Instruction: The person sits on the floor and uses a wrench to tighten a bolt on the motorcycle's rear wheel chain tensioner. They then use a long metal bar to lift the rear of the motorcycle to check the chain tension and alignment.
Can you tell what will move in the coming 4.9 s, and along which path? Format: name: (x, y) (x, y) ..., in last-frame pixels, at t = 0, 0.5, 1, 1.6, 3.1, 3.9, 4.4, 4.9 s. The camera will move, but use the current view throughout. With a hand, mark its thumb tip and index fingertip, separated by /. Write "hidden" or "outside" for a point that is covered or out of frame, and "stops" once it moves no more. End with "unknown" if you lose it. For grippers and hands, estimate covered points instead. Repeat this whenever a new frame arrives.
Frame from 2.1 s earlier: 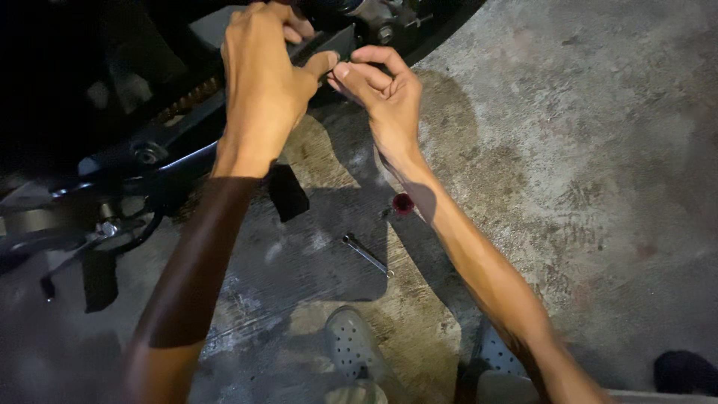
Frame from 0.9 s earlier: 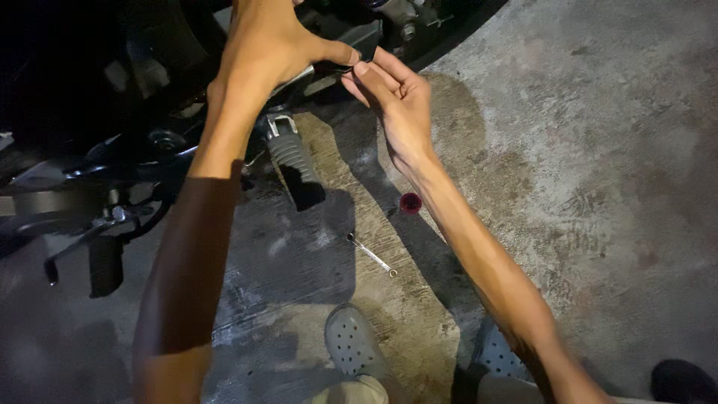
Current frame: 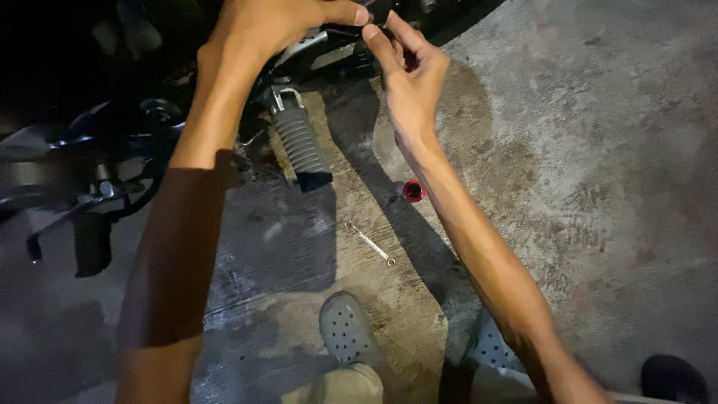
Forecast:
left hand: (354, 12)/(328, 11) (355, 17)/(329, 11) (350, 38)/outside (356, 72)/outside (357, 71)/outside (356, 67)/outside stops
right hand: (372, 33)/(384, 7) (370, 32)/(369, 22) (363, 51)/(381, 25) (360, 83)/(375, 62) (366, 81)/(368, 61) (363, 73)/(367, 50) stops

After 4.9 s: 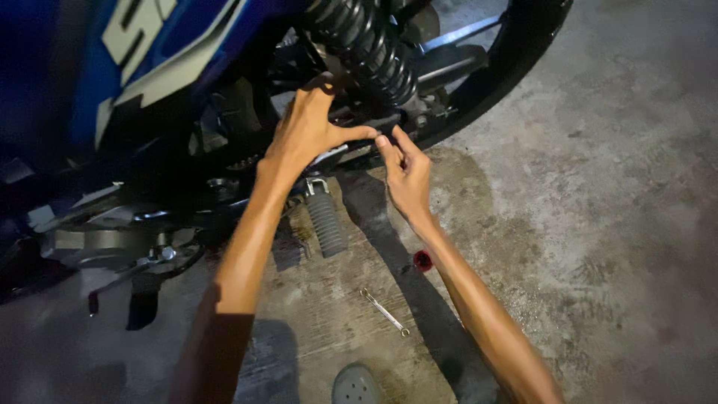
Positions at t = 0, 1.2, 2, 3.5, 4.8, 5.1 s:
left hand: (374, 135)/(349, 83) (377, 133)/(348, 84) (376, 129)/(350, 83) (372, 113)/(353, 87) stops
right hand: (381, 139)/(385, 125) (384, 137)/(397, 123) (379, 139)/(388, 125) (379, 134)/(386, 122) (381, 120)/(382, 137) (384, 119)/(383, 132)

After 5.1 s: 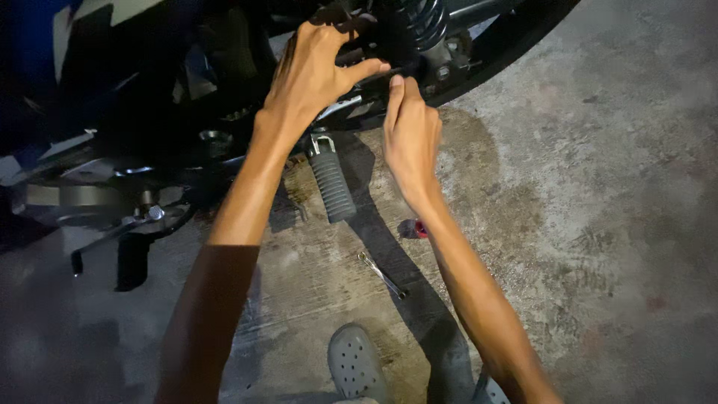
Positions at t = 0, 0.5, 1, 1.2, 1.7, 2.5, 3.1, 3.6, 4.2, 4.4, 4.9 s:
small silver wrench: (383, 275) (383, 275) (383, 275) (383, 275) (383, 275) (383, 275) (383, 275) (386, 281) (416, 204) (420, 171) (440, 143)
small metal bolt: (402, 76) (395, 80) (398, 72) (397, 71) hidden hidden hidden (396, 94) stops
left hand: (384, 71)/(353, 37) (383, 71)/(351, 38) (381, 63)/(352, 27) (380, 62)/(352, 28) (382, 65)/(347, 31) (391, 77)/(369, 54) (393, 81)/(368, 54) (390, 83)/(357, 50) (385, 85)/(358, 57) stops
right hand: (397, 78)/(394, 94) (389, 83)/(398, 93) (392, 77)/(398, 85) (392, 75)/(397, 86) (397, 71)/(391, 94) (402, 87)/(404, 99) (376, 205)/(381, 204) (387, 271)/(388, 262) (404, 188)/(395, 191) (409, 156)/(394, 149) (401, 138)/(402, 120)

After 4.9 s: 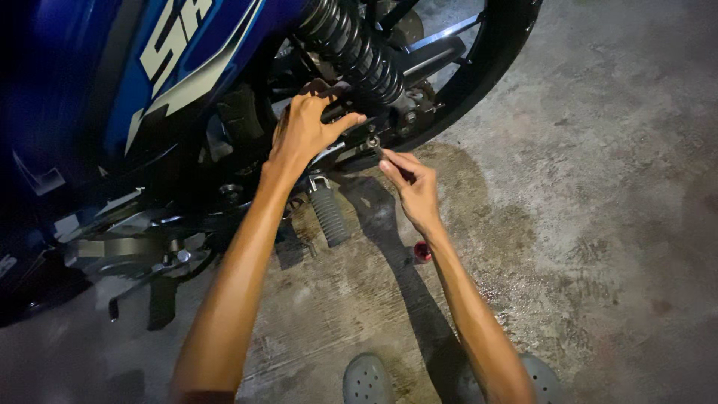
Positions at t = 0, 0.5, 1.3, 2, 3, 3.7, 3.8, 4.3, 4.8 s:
small silver wrench: (390, 160) (382, 162) (382, 177) (392, 139) (389, 145) (377, 153) (384, 150) (391, 139) (389, 134)
left hand: (363, 120)/(339, 106) (363, 118)/(345, 95) (366, 120)/(340, 100) (365, 127)/(336, 98) (365, 127)/(332, 100) (367, 124)/(343, 87) stops
right hand: (381, 165)/(381, 150) (383, 167)/(381, 159) (382, 196)/(375, 183) (411, 144)/(409, 142) (400, 149)/(402, 152) (380, 163)/(373, 161) (393, 159)/(388, 154) (408, 144)/(406, 140) (414, 139)/(417, 133)

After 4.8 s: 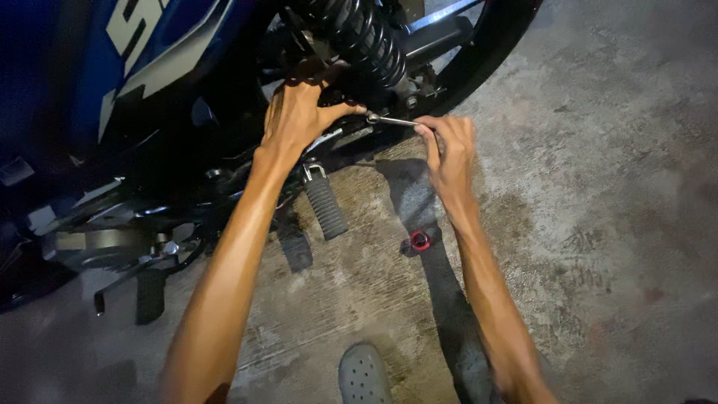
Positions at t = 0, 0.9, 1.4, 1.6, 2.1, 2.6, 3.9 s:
small silver wrench: (402, 122) (397, 124) (370, 139) (353, 136) (369, 147) (397, 130) (351, 136)
left hand: (364, 111)/(344, 69) (366, 112)/(336, 77) (366, 111)/(331, 79) (369, 111)/(337, 79) (366, 112)/(341, 79) (366, 114)/(338, 81) (365, 109)/(332, 79)
right hand: (417, 128)/(419, 122) (410, 129)/(412, 131) (369, 149)/(363, 156) (344, 152)/(333, 164) (371, 156)/(362, 153) (408, 136)/(404, 134) (339, 152)/(330, 152)

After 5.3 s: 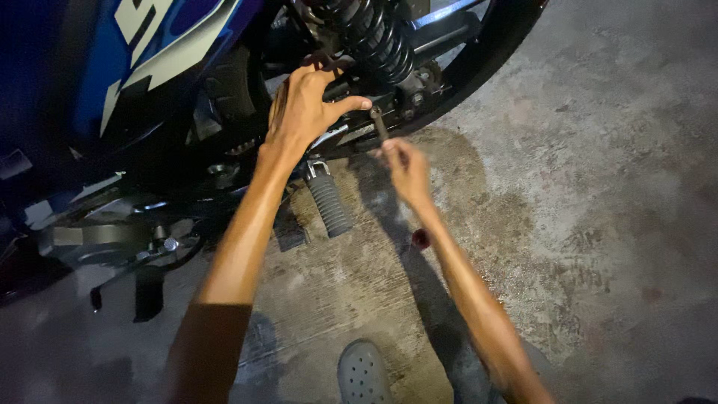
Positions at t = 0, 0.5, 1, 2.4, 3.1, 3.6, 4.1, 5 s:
small silver wrench: (384, 136) (373, 145) (402, 119) (360, 136) (396, 124) stops
right hand: (384, 143)/(377, 150) (375, 157)/(365, 155) (416, 125)/(417, 122) (353, 153)/(343, 151) (407, 133)/(402, 130) (405, 132)/(401, 130) (408, 135)/(405, 129) (399, 135)/(396, 141)

